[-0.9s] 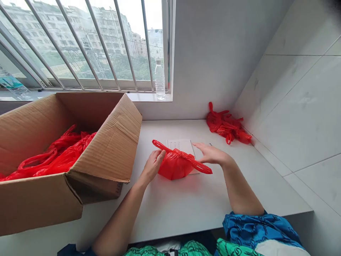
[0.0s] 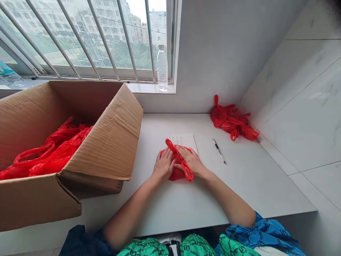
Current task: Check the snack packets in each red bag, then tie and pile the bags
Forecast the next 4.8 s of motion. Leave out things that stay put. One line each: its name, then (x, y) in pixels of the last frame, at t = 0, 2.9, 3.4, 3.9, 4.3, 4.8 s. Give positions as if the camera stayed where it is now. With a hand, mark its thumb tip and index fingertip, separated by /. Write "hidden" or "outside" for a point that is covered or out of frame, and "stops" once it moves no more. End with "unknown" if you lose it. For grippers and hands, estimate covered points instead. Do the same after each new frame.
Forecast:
red plastic bag: (220, 115) (220, 115) (220, 115) (220, 124) (217, 124) (178, 154)
red plastic bag: hidden hidden hidden (238, 130) (226, 130) (226, 130)
red plastic bag: (244, 128) (244, 128) (244, 128) (252, 136) stops
right hand: (174, 165)/(176, 147) (175, 164)/(172, 162) (216, 124)/(218, 120) (221, 132)/(223, 134) (221, 120)/(217, 120) (193, 146)/(188, 144)

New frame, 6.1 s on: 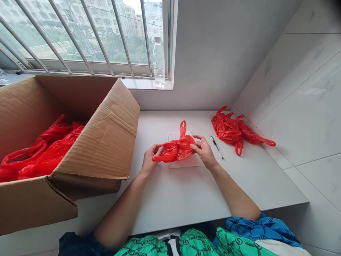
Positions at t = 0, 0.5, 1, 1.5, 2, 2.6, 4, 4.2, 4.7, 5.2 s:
red plastic bag: (178, 149) (178, 154) (178, 154) (177, 152) (178, 152) (178, 152) (186, 150) (189, 148) (183, 148) (184, 147)
left hand: (165, 147)/(166, 147) (178, 160)/(182, 150) (180, 160)/(177, 145) (179, 161)/(176, 146) (179, 161)/(176, 146) (179, 161)/(176, 146) (178, 144)/(177, 148) (179, 139)/(179, 141) (172, 140)/(171, 142) (170, 141)/(173, 140)
right hand: (190, 145)/(192, 137) (184, 154)/(183, 148) (177, 152)/(182, 139) (175, 155)/(182, 142) (176, 155)/(182, 142) (175, 155)/(182, 142) (198, 141)/(195, 140) (192, 144)/(184, 140) (190, 147)/(183, 145) (192, 149)/(187, 141)

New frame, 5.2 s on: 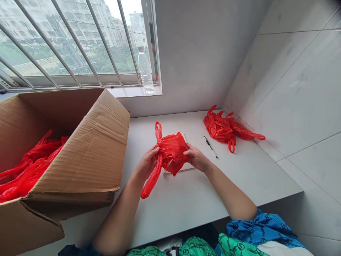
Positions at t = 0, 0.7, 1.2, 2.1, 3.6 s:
red plastic bag: (172, 152) (169, 163) (173, 168) (173, 160) outside
left hand: (160, 147)/(164, 146) (170, 153)/(171, 151) (171, 162)/(174, 161) (175, 161)/(172, 149) outside
right hand: (183, 152)/(178, 145) (177, 156)/(175, 154) (179, 160)/(172, 147) (172, 161)/(172, 148) (171, 167)/(170, 167)

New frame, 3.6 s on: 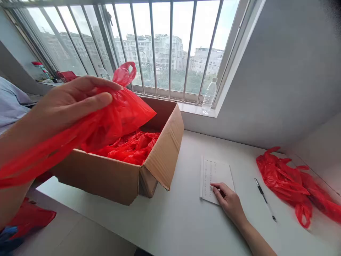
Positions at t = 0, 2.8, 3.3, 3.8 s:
red plastic bag: (115, 117) (116, 161) stops
red plastic bag: (278, 178) (278, 178) (270, 174) (263, 171)

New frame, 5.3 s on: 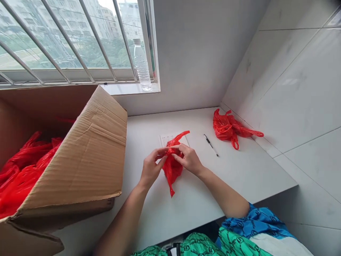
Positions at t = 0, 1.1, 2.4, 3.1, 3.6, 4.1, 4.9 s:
red plastic bag: (173, 163) (172, 157) (175, 159) (165, 166) (176, 161) (172, 170) (172, 165)
left hand: (167, 156)/(169, 150) (154, 151)/(155, 150) (154, 156)/(154, 147) (138, 165)/(145, 171) (170, 172)/(168, 173) (162, 184)/(161, 164) (160, 159)/(164, 159)
right hand: (173, 154)/(170, 150) (188, 143)/(187, 146) (205, 141)/(207, 135) (172, 161)/(174, 160) (187, 179)/(180, 155) (173, 165)/(174, 162) (180, 161)/(175, 160)

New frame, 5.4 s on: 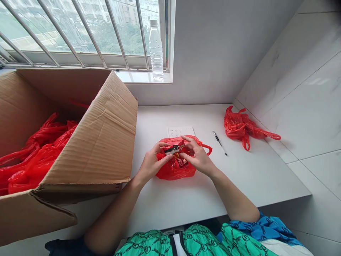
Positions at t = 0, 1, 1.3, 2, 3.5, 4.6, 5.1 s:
red and white patterned snack packet: (164, 155) (164, 155) (164, 155) (164, 155) (176, 155) (174, 157) hidden
left hand: (172, 154)/(169, 146) (160, 157)/(169, 147) (151, 149)/(158, 140) (162, 157)/(160, 152) (169, 154)/(168, 162) (166, 154)/(167, 160) (160, 155)/(154, 142)
right hand: (183, 153)/(182, 135) (190, 154)/(190, 138) (203, 139)/(202, 136) (195, 148)/(191, 146) (182, 150)/(183, 156) (181, 153)/(179, 156) (211, 141)/(213, 135)

